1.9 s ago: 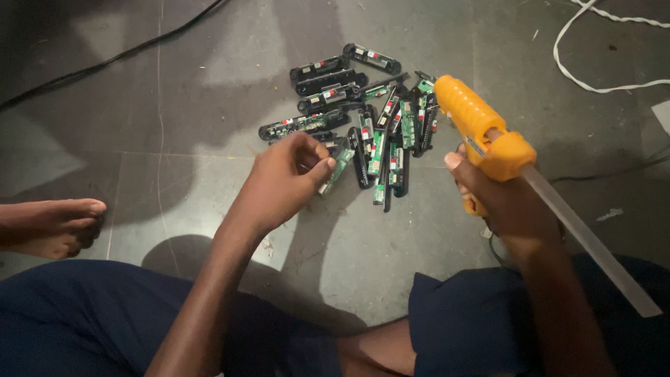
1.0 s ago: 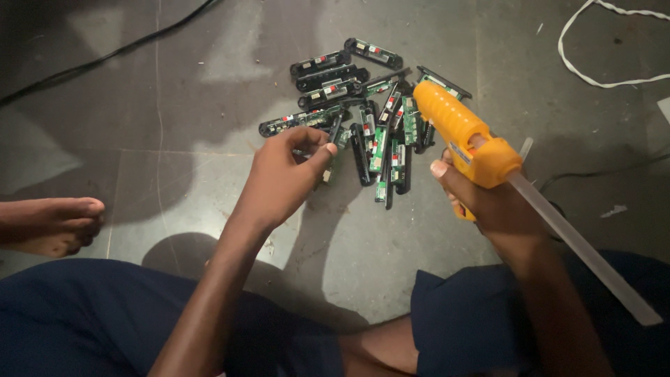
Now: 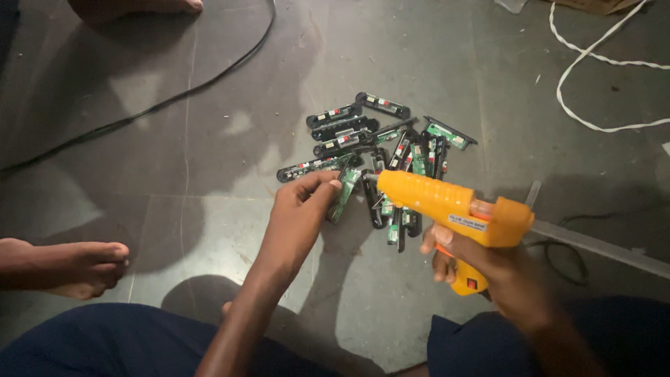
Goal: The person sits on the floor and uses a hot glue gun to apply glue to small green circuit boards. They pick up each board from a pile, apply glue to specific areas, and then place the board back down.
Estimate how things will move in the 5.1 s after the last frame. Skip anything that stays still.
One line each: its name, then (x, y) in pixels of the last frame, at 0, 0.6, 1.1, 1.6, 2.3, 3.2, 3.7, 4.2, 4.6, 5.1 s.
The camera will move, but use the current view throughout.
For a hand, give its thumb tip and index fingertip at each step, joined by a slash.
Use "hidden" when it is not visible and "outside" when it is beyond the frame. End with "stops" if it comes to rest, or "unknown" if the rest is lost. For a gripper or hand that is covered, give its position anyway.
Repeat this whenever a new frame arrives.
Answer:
yellow hot glue gun: (461, 210) (459, 209) (483, 205) (467, 198) (492, 193) (487, 192) stops
green circuit board with black panel: (343, 191) (343, 186) (363, 195) (396, 227) (399, 221) stops
left hand: (335, 186)/(347, 183) (332, 183)/(347, 180) (352, 193)/(367, 186) (385, 222)/(400, 222) (372, 209)/(386, 211) (374, 206)/(387, 210) (377, 220)/(389, 210) (380, 231)/(392, 209) (384, 239)/(395, 209) (381, 244)/(397, 210)
right hand: (440, 236)/(429, 234) (439, 235)/(427, 238) (437, 224)/(442, 215) (427, 220)/(426, 210) (444, 214)/(454, 205) (442, 216)/(451, 205) (443, 212)/(451, 204) stops

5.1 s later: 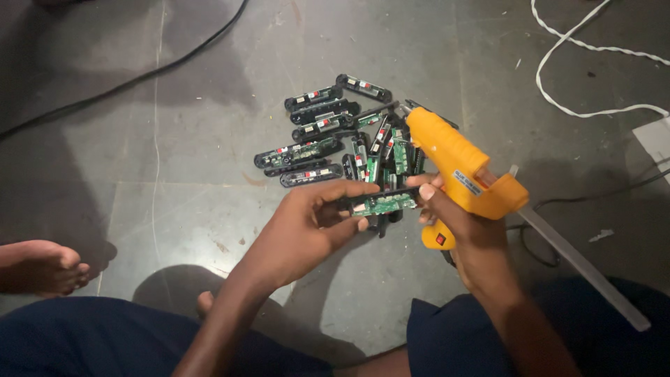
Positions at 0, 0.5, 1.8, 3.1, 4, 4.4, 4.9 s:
yellow hot glue gun: (466, 170) (483, 173) (449, 190) (428, 209) stops
green circuit board with black panel: (382, 202) (356, 169) (330, 149) (337, 164) (332, 167) stops
left hand: (362, 227)/(378, 192) (341, 197)/(344, 163) (316, 172)/(311, 141) (336, 181)/(332, 149) (336, 185)/(334, 146) (333, 184)/(331, 145) (342, 186)/(338, 148)
right hand: (425, 191)/(433, 183) (461, 182)/(446, 183) (430, 212)/(424, 206) (407, 234)/(405, 225) (404, 240)/(404, 227) (405, 241)/(405, 227) (407, 238)/(406, 221)

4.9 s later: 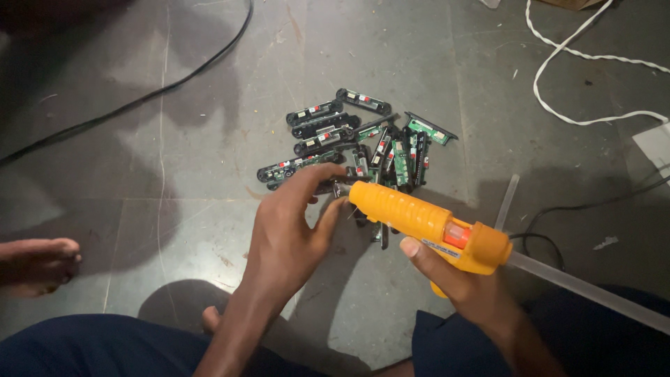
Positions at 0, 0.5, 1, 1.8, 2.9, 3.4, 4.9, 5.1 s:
yellow hot glue gun: (434, 225) (435, 226) (440, 222) (439, 223) (436, 222) (439, 222) (448, 229) (446, 228)
green circuit board with black panel: (337, 186) (338, 188) (345, 182) (347, 181) (345, 181) (348, 177) stops
left hand: (344, 203)/(340, 166) (344, 203)/(340, 166) (342, 201)/(336, 166) (343, 201)/(337, 167) (344, 201)/(335, 168) (339, 196)/(325, 171) (339, 193)/(326, 165) (341, 198)/(332, 167)
right hand: (411, 254)/(410, 235) (412, 254)/(412, 240) (417, 249)/(415, 233) (414, 251)/(415, 231) (413, 247)/(412, 239) (415, 246)/(412, 234) (419, 268)/(417, 248) (417, 259)/(423, 246)

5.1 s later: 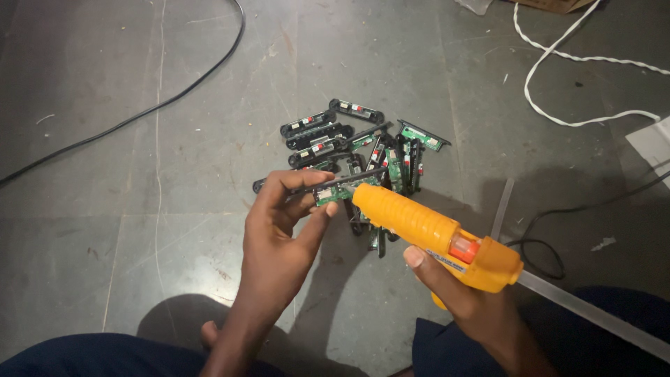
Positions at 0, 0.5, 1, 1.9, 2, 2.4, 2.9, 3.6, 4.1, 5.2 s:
yellow hot glue gun: (441, 237) (436, 238) (436, 241) (434, 244) (435, 243) (431, 243) (428, 246) (437, 235) (483, 220) (463, 222)
green circuit board with black panel: (342, 187) (342, 190) (342, 186) (342, 190) (343, 190) (342, 191) (341, 188) (331, 183) (310, 168) (318, 174)
left hand: (333, 211)/(323, 181) (334, 210)/(321, 185) (332, 207)/(319, 182) (335, 211)/(322, 180) (336, 215)/(329, 183) (337, 213)/(328, 181) (333, 209)/(321, 178) (322, 203)/(310, 173) (295, 188)/(279, 161) (304, 190)/(293, 160)
right hand: (413, 269)/(418, 256) (409, 274)/(411, 249) (410, 276)/(404, 254) (407, 273)/(410, 257) (407, 274)/(409, 256) (404, 272)/(408, 258) (404, 272)/(404, 255) (410, 274)/(411, 251) (461, 240)/(449, 236) (437, 242)/(436, 244)

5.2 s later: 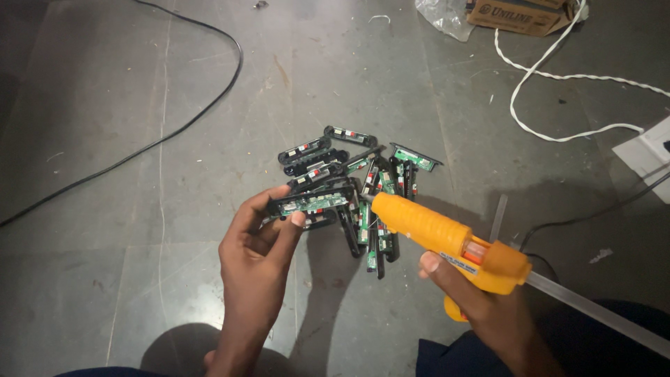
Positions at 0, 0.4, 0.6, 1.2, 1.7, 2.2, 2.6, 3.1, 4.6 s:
yellow hot glue gun: (453, 241) (442, 249) (435, 252) (429, 254) (431, 253) (430, 254) (433, 254) (431, 254) (488, 241)
green circuit board with black panel: (312, 200) (319, 208) (323, 211) (327, 213) (327, 214) (328, 213) (326, 213) (325, 213) (313, 202)
left hand: (298, 216)/(288, 188) (309, 222)/(293, 184) (315, 224)/(300, 181) (321, 228)/(309, 185) (321, 230)/(310, 186) (320, 228)/(309, 185) (318, 227)/(307, 184) (318, 227)/(305, 185) (301, 221)/(287, 194)
right hand: (429, 261)/(429, 263) (422, 273)/(424, 267) (415, 281)/(417, 264) (407, 286)/(409, 265) (409, 283)/(410, 266) (409, 279)/(410, 260) (408, 282)/(412, 261) (407, 279)/(409, 263) (462, 252)/(458, 249)

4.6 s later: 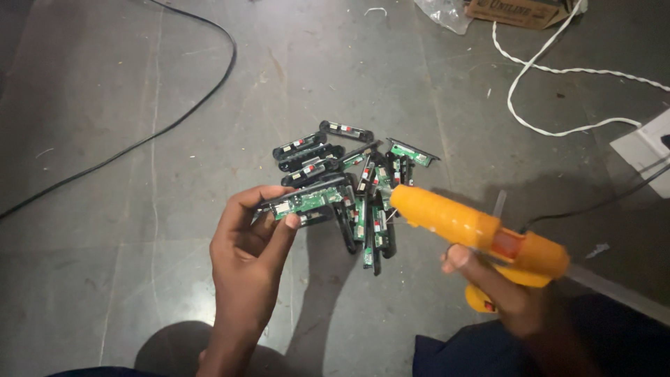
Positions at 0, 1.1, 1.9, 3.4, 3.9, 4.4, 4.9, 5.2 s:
yellow hot glue gun: (483, 236) (450, 240) (447, 242) (442, 244) (533, 224) (459, 246) (451, 248) (441, 252)
green circuit board with black panel: (307, 198) (318, 207) (318, 206) (312, 201) (309, 198) (312, 198) stops
left hand: (294, 217)/(280, 190) (311, 224)/(300, 197) (307, 221)/(296, 194) (301, 217)/(289, 189) (297, 215)/(285, 190) (297, 217)/(291, 191) stops
right hand: (458, 247)/(453, 244) (428, 263)/(431, 261) (424, 278)/(428, 249) (429, 282)/(419, 261) (519, 230)/(492, 228) (437, 272)/(440, 255) (423, 285)/(426, 261) (415, 288)/(424, 258)

